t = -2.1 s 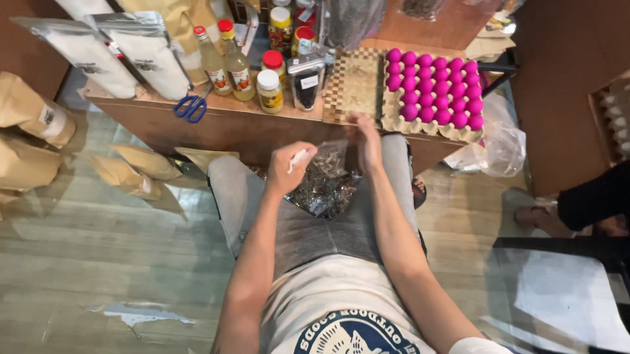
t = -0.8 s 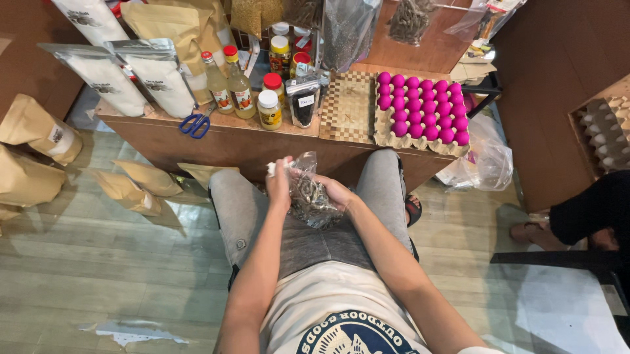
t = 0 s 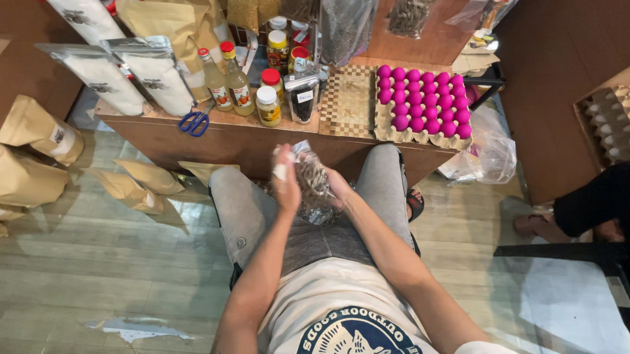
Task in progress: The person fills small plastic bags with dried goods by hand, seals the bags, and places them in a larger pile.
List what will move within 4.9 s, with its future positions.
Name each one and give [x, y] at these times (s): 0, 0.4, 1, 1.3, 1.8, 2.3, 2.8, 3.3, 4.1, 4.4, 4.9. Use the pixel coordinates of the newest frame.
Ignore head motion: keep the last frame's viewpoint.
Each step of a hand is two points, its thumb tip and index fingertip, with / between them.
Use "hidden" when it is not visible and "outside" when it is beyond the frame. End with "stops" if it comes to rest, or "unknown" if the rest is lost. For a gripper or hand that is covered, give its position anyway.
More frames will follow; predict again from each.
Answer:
clear bag of dried fish: [311, 175] [312, 186] [309, 181] [312, 178] [314, 169] [311, 166] [298, 161] [300, 164] [287, 159] [298, 164] [300, 176]
crumpled white tissue: [282, 167] [288, 162] [286, 164] [289, 166] [295, 163] [322, 150] [311, 167] [307, 160] [281, 163] [296, 157] [308, 146]
left hand: [290, 163]/[291, 148] [304, 159]/[295, 141] [293, 158]/[296, 158] [305, 165]/[291, 143] [288, 160]/[287, 148] [323, 174]/[306, 153] [289, 158]/[304, 159] [297, 161]/[293, 156] [281, 155]/[293, 159] [284, 153]/[296, 155] [300, 159]/[309, 163]
right hand: [307, 164]/[297, 172] [303, 173]/[298, 182] [310, 173]/[297, 179] [312, 170]/[300, 175] [317, 163]/[304, 168] [318, 158]/[314, 157] [316, 169]/[310, 157] [300, 176]/[303, 169] [285, 185]/[278, 169] [296, 173]/[294, 155] [303, 164]/[304, 142]

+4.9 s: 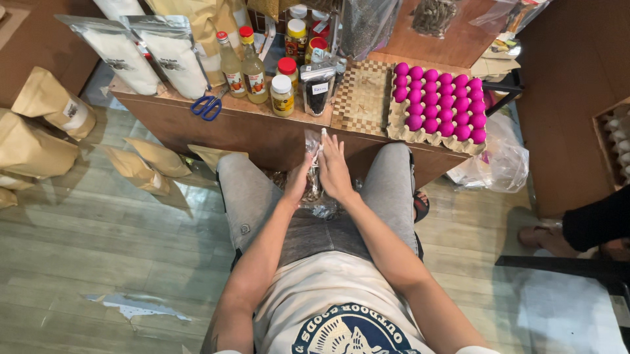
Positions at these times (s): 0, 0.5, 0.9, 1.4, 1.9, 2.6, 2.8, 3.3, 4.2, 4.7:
clear bag of dried fish: [312, 169] [310, 166] [307, 158] [275, 149] [318, 164] [309, 152] [314, 149] [291, 146] [283, 151] [300, 157]
crumpled white tissue: [322, 140] [318, 139] [320, 143] [305, 174] [321, 167] [325, 140] [314, 141] [281, 177] [297, 160] [305, 126]
left hand: [314, 152]/[321, 157] [306, 150]/[316, 150] [287, 152]/[302, 138] [247, 150]/[262, 134] [317, 158]/[314, 141] [302, 151]/[321, 152] [315, 160]/[324, 159] [270, 145]/[309, 144] [276, 146]/[293, 145] [292, 148]/[313, 151]
right hand: [316, 158]/[318, 136] [317, 159]/[315, 137] [323, 154]/[324, 132] [303, 174]/[298, 167] [319, 168]/[309, 166] [326, 156]/[321, 140] [302, 172]/[303, 145] [292, 189]/[277, 182] [312, 166]/[301, 158] [314, 133]/[308, 118]

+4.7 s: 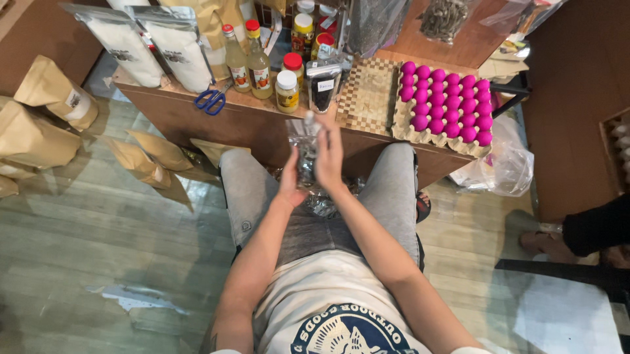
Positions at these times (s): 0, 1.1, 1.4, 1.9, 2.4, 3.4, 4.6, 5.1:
clear bag of dried fish: [304, 154] [299, 152] [299, 152] [300, 149] [302, 146] [301, 147] [460, 9] outside
crumpled white tissue: [311, 124] [320, 131] [319, 135] [322, 139] [319, 138] [314, 155] hidden hidden
left hand: [297, 145]/[318, 149] [293, 141]/[305, 140] [305, 149]/[307, 140] [303, 149]/[305, 142] [310, 152]/[313, 141] [302, 147]/[299, 134] [356, 151]/[342, 120] [332, 158]/[324, 147]
right hand: [320, 131]/[314, 115] [300, 153]/[307, 130] [300, 156]/[308, 134] [302, 161]/[313, 139] [295, 163]/[307, 139] [309, 165]/[313, 148] outside outside

